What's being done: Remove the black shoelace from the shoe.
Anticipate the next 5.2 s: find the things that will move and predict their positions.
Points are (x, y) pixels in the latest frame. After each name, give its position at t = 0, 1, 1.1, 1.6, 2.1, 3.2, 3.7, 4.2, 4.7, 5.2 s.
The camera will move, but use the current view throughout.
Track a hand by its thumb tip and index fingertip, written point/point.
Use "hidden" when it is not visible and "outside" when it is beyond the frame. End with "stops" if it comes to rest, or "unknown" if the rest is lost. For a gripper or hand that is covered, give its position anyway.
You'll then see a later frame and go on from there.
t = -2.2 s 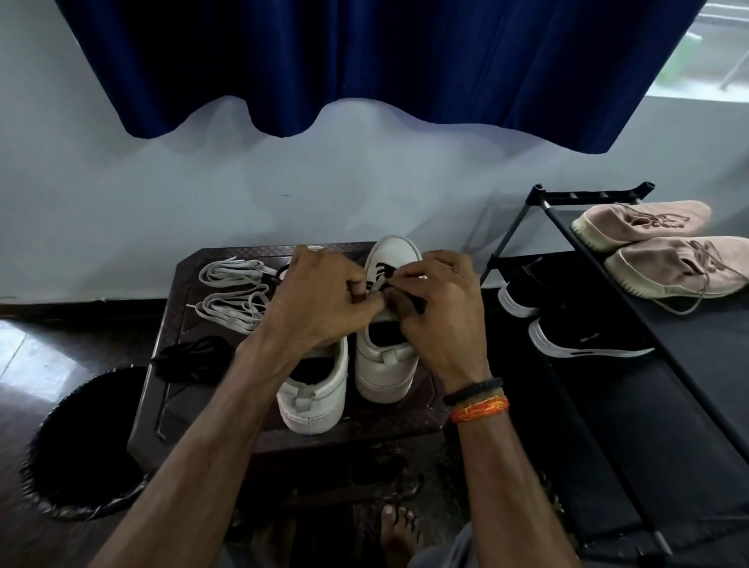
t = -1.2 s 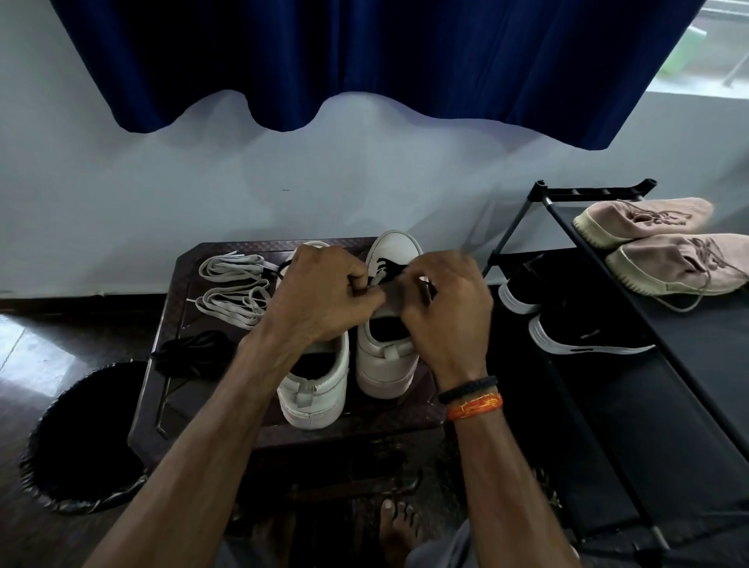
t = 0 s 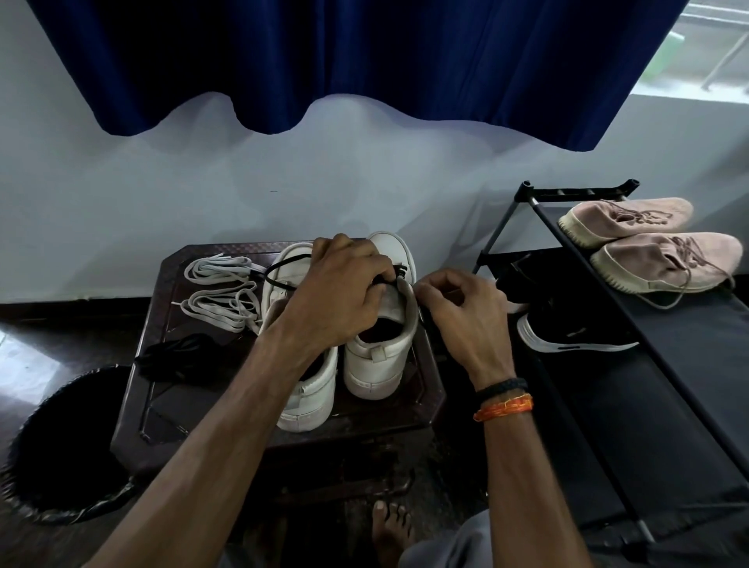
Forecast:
black shoelace: (386, 276) (382, 269) (389, 269) (364, 268) (377, 269) (375, 268) (335, 270) (354, 275) (383, 268) (370, 273)
left hand: (380, 288)/(391, 282) (393, 267)/(391, 264) (387, 267)/(385, 271) (352, 224)/(330, 238) (388, 279)/(376, 282) (369, 274)/(353, 281) (305, 199)/(290, 218) (334, 263)/(328, 242) (367, 290)/(339, 298) (362, 284)/(335, 296)
right hand: (420, 284)/(418, 292) (404, 279)/(414, 282) (406, 279)/(413, 283) (406, 284)/(400, 263) (396, 282)/(394, 268) (405, 277)/(411, 271) (404, 275)/(414, 272) (407, 286)/(392, 252) (409, 265)/(415, 271) (382, 290)/(371, 274)

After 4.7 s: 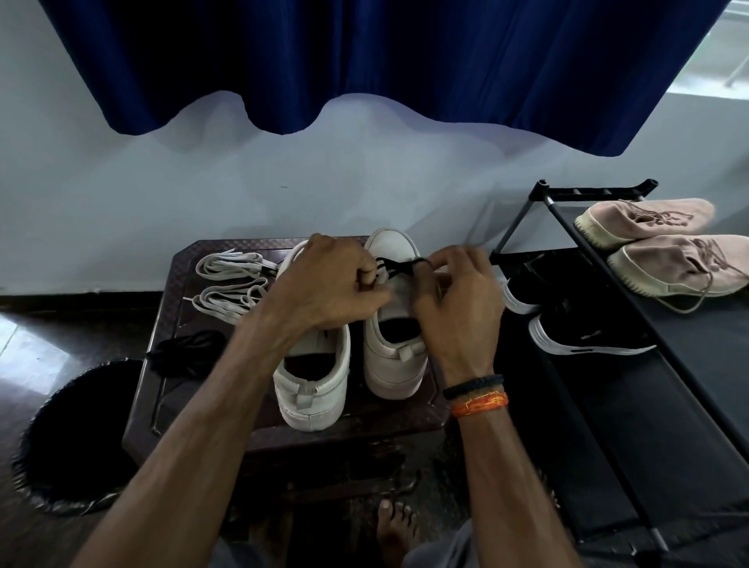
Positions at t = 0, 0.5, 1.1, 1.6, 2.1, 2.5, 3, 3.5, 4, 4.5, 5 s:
black shoelace: (398, 267) (384, 271) (398, 271) (411, 268) (385, 268) (408, 270) (413, 271) (410, 271) (393, 263) (372, 260) (367, 262)
left hand: (382, 289)/(353, 297) (377, 283)/(349, 294) (377, 284)/(346, 296) (381, 276)/(339, 293) (378, 277)/(344, 295) (377, 279)/(345, 295) (384, 279)/(412, 271) (390, 277)/(403, 274) (405, 264)/(402, 252) (355, 210)/(343, 229) (363, 229)/(354, 260)
right hand: (424, 264)/(430, 270) (396, 289)/(385, 273) (425, 272)/(423, 245) (471, 257)/(464, 261) (390, 289)/(388, 283) (484, 268)/(476, 274) (457, 280)/(451, 284) (415, 282)/(426, 287) (420, 283)/(429, 290) (423, 284)/(426, 264) (422, 288)/(424, 255)

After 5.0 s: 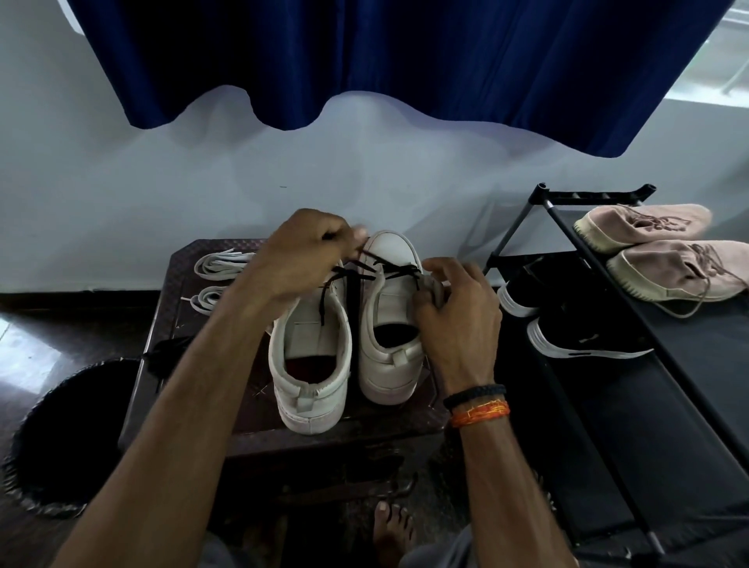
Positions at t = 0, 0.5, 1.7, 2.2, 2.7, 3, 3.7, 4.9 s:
black shoelace: (369, 263) (356, 263) (340, 263) (367, 271) (389, 268) (408, 268) (416, 266) (383, 265)
left hand: (365, 230)/(356, 262) (328, 224)/(311, 223) (297, 187)/(302, 179) (349, 268)/(363, 256) (383, 280)/(366, 293) (379, 277)/(365, 292) (374, 272)/(359, 290) (369, 277)/(356, 289)
right hand: (424, 290)/(426, 257) (422, 287)/(407, 270) (429, 280)/(431, 274) (415, 290)/(391, 260) (414, 267)/(423, 275) (422, 268)/(428, 243) (458, 258)/(459, 257) (389, 292)/(382, 272)

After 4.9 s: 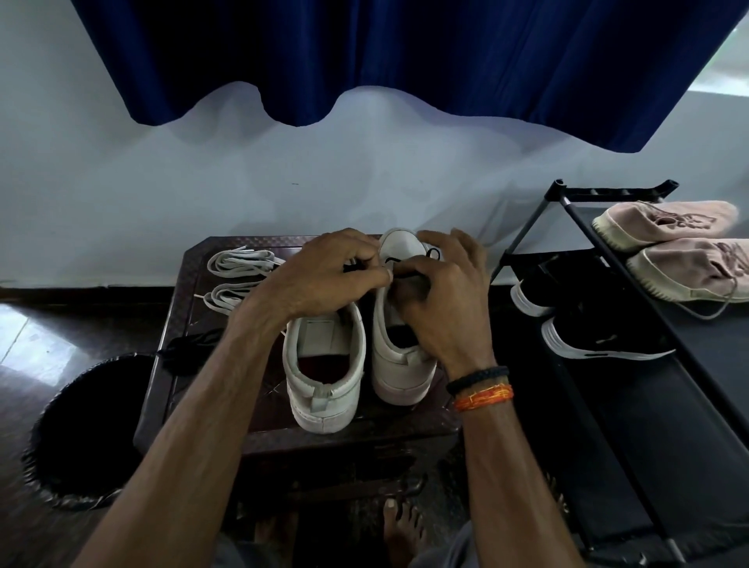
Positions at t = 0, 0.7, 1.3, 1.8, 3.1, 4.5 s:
black shoelace: (397, 263) (405, 266) (437, 269) (424, 267) (417, 267) (386, 252)
left hand: (384, 275)/(370, 287) (379, 275)/(366, 287) (387, 274)/(373, 280) (398, 270)/(423, 268) (394, 265)/(411, 260) (368, 223)/(372, 244)
right hand: (403, 291)/(396, 271) (401, 285)/(399, 259) (506, 265)/(502, 267) (462, 277)/(453, 260) (456, 258)/(453, 261) (423, 281)/(436, 282)

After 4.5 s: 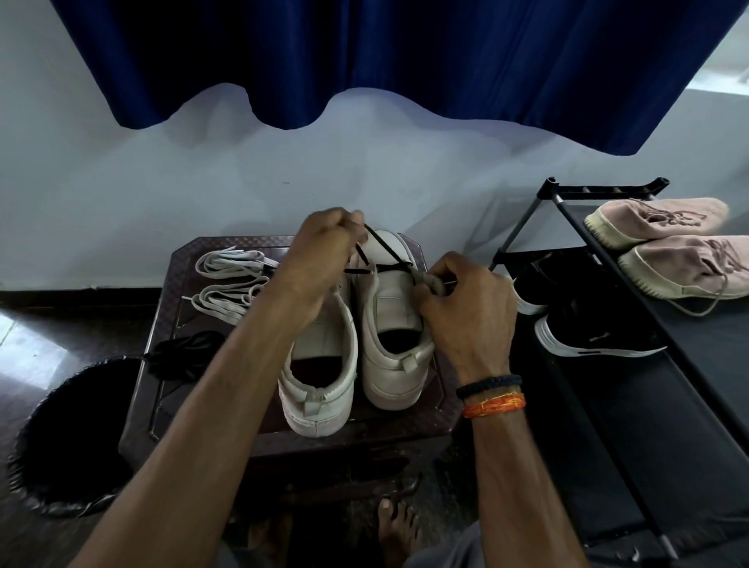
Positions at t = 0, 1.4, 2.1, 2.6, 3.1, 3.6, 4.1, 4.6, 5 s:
black shoelace: (377, 252) (383, 269) (386, 255) (358, 263) (359, 253) (328, 259) (364, 265) (387, 270) (411, 268)
left hand: (358, 222)/(363, 244) (365, 273)/(411, 251) (372, 227)/(382, 243) (352, 228)/(341, 242) (360, 229)/(359, 248) (312, 194)/(307, 206) (350, 250)/(366, 251) (389, 286)/(367, 292) (375, 285)/(359, 293)
right hand: (415, 280)/(428, 282) (400, 270)/(387, 247) (422, 279)/(428, 265) (431, 277)/(427, 265) (432, 277)/(427, 261) (429, 278)/(434, 256) (416, 287)/(390, 257) (407, 280)/(401, 275) (453, 251)/(451, 239)

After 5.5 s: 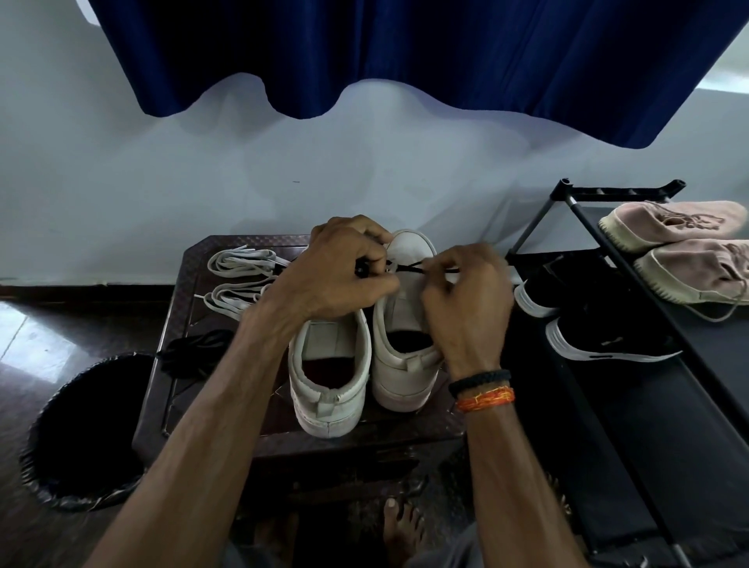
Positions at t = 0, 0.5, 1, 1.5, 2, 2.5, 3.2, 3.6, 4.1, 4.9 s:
black shoelace: (412, 268) (402, 270) (445, 267) (406, 268) (402, 270) (441, 266) (401, 265) (406, 268) (410, 267) (418, 185)
left hand: (386, 283)/(371, 292) (392, 286)/(375, 293) (388, 284)/(371, 292) (389, 284)/(374, 292) (388, 286)/(374, 293) (383, 287)/(370, 293) (399, 275)/(406, 276) (402, 293)/(415, 248) (402, 274)/(403, 228) (431, 199)/(431, 235)
right hand: (435, 269)/(429, 268) (405, 287)/(401, 275) (492, 255)/(494, 253) (429, 272)/(426, 278) (395, 289)/(393, 265) (495, 269)/(488, 279) (437, 252)/(429, 277) (423, 273)/(415, 260) (428, 239)/(431, 251) (451, 164)/(442, 158)

